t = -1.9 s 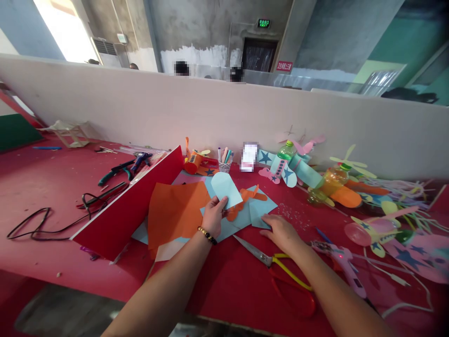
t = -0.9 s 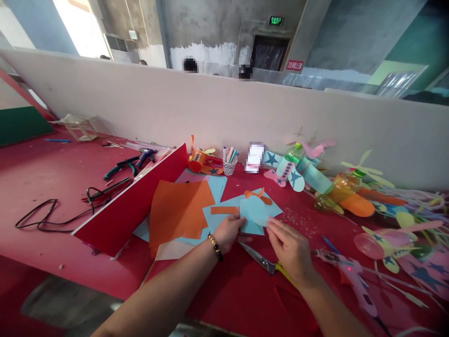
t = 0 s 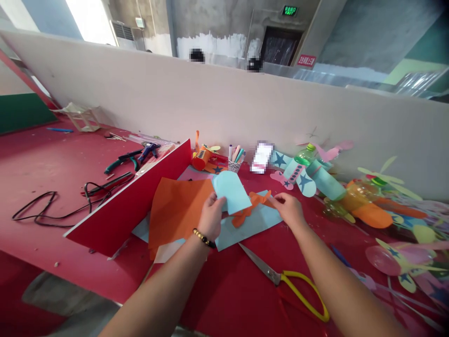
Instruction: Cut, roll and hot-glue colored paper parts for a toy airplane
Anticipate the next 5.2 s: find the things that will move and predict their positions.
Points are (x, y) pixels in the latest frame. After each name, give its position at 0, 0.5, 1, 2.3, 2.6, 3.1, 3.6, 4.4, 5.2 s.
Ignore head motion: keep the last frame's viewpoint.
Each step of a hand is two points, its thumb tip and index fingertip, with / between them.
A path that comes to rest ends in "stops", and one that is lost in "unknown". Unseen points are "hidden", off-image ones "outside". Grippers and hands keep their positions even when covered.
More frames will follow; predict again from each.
light blue rounded paper piece: (232, 191) (248, 192) (268, 197) hidden hidden hidden hidden hidden hidden
orange paper cutout with rounded end: (262, 198) (283, 187) (279, 201) (274, 206) stops
wide orange paper strip: hidden hidden hidden (206, 196) (207, 196) (207, 195) (254, 221) (277, 241) (278, 233)
left hand: (230, 198)/(228, 196) (243, 195)/(238, 197) (271, 205)/(266, 198) (264, 206)/(258, 197) (211, 201)/(207, 188) (208, 194)/(204, 188) (251, 218)/(250, 205) (275, 238)/(276, 236) (272, 233)/(261, 235)
right hand: (268, 198)/(272, 201) (292, 186)/(291, 187) (285, 199)/(285, 200) (287, 312)/(287, 296) (288, 313)/(288, 299) (294, 311)/(292, 298) (277, 248)/(271, 225) (295, 233)/(289, 224) (298, 236)/(293, 223)

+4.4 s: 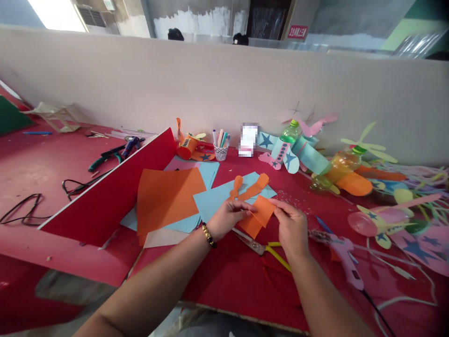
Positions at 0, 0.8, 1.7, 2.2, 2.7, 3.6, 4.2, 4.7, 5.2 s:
wide orange paper strip: (257, 215) (257, 208) (261, 212) (261, 213) (262, 217) (255, 211) (246, 207) (260, 206) (263, 203)
left hand: (254, 213)/(257, 211) (251, 208)/(243, 212) (251, 209)/(242, 212) (250, 207)/(238, 199) (252, 211)/(243, 210) (251, 213)/(245, 212) (248, 207)/(240, 206) (246, 203)/(240, 203) (248, 207)/(249, 201)
right hand: (276, 207)/(271, 199) (277, 209)/(272, 198) (271, 207)/(273, 207) (271, 208)/(273, 208) (277, 206)/(277, 215) (273, 206)/(272, 211) (257, 218)/(261, 199) (269, 205)/(269, 207) (272, 203)/(273, 200)

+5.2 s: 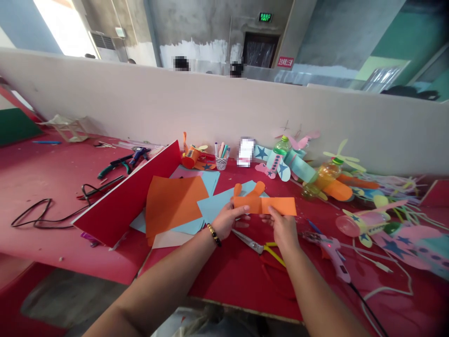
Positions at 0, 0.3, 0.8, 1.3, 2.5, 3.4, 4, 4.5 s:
wide orange paper strip: (261, 205) (259, 201) (247, 198) (239, 193) (237, 190) (235, 191) (229, 193) (228, 195)
scissors with yellow and red handles: (262, 249) (262, 249) (262, 249) (266, 251) (256, 228) stops
left hand: (249, 207)/(248, 203) (244, 204)/(243, 201) (241, 202)/(239, 202) (235, 197)/(235, 197) stops
right hand: (268, 205)/(269, 204) (267, 202)/(267, 199) (265, 213)/(264, 219) (287, 273)/(274, 254) (256, 235)/(253, 243) (259, 235)/(254, 247) (260, 236)/(255, 252) (260, 235)/(257, 250)

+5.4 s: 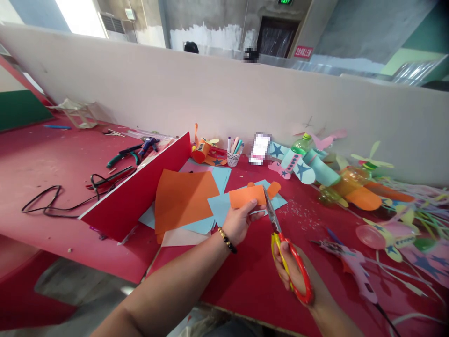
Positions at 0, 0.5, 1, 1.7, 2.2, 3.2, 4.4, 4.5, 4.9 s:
wide orange paper strip: (247, 198) (248, 197) (265, 213) (273, 218) (269, 222) (265, 226) (265, 231) (265, 232) (268, 228)
scissors with yellow and red handles: (278, 232) (306, 248) (298, 259) stops
left hand: (258, 201)/(257, 199) (257, 201)/(257, 202) (275, 221)/(272, 222) (272, 209)/(267, 210) (266, 207)/(263, 213) (268, 216)/(263, 215) (272, 222)/(268, 223) (272, 222)/(268, 222) (268, 219)/(264, 217)
right hand: (280, 243)/(280, 261) (307, 265)/(313, 261) (287, 222)/(284, 216) (286, 214)/(281, 209) (281, 216)/(276, 211) (277, 218)/(273, 214) (273, 223)/(268, 221) (274, 222)/(269, 222) (279, 219)/(274, 216)

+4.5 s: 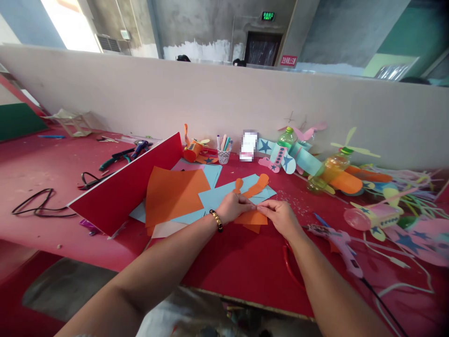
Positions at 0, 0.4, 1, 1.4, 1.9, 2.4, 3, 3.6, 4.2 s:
left hand: (257, 207)/(255, 209) (253, 204)/(251, 204) (255, 205)/(253, 205) (257, 205)/(255, 204) (257, 207)/(255, 204) (257, 206)/(256, 205) (258, 205)/(256, 203) (255, 209)/(254, 206) (251, 202)/(251, 201)
right hand: (259, 207)/(255, 208) (264, 204)/(260, 203) (263, 205)/(258, 204) (261, 205)/(258, 203) (261, 207)/(259, 204) (260, 206)/(258, 205) (263, 206)/(262, 202) (258, 208)/(256, 205) (263, 205)/(262, 204)

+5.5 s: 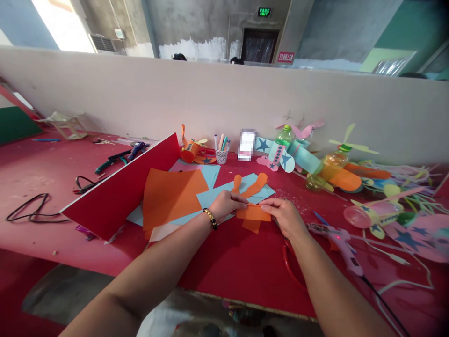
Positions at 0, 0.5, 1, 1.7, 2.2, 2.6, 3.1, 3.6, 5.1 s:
left hand: (251, 206)/(249, 204) (249, 208)/(246, 208) (247, 211)/(244, 212) (247, 213)/(244, 213) (248, 211)/(245, 213) (253, 207)/(250, 209) (253, 209)/(249, 211) (255, 209)/(247, 214) (255, 205)/(255, 208)
right hand: (261, 206)/(260, 203) (260, 208)/(258, 205) (259, 209)/(257, 209) (258, 209)/(257, 209) (261, 208)/(260, 209) (261, 206)/(261, 207) (258, 208)/(258, 211) (258, 209)/(258, 212) (257, 206)/(254, 204)

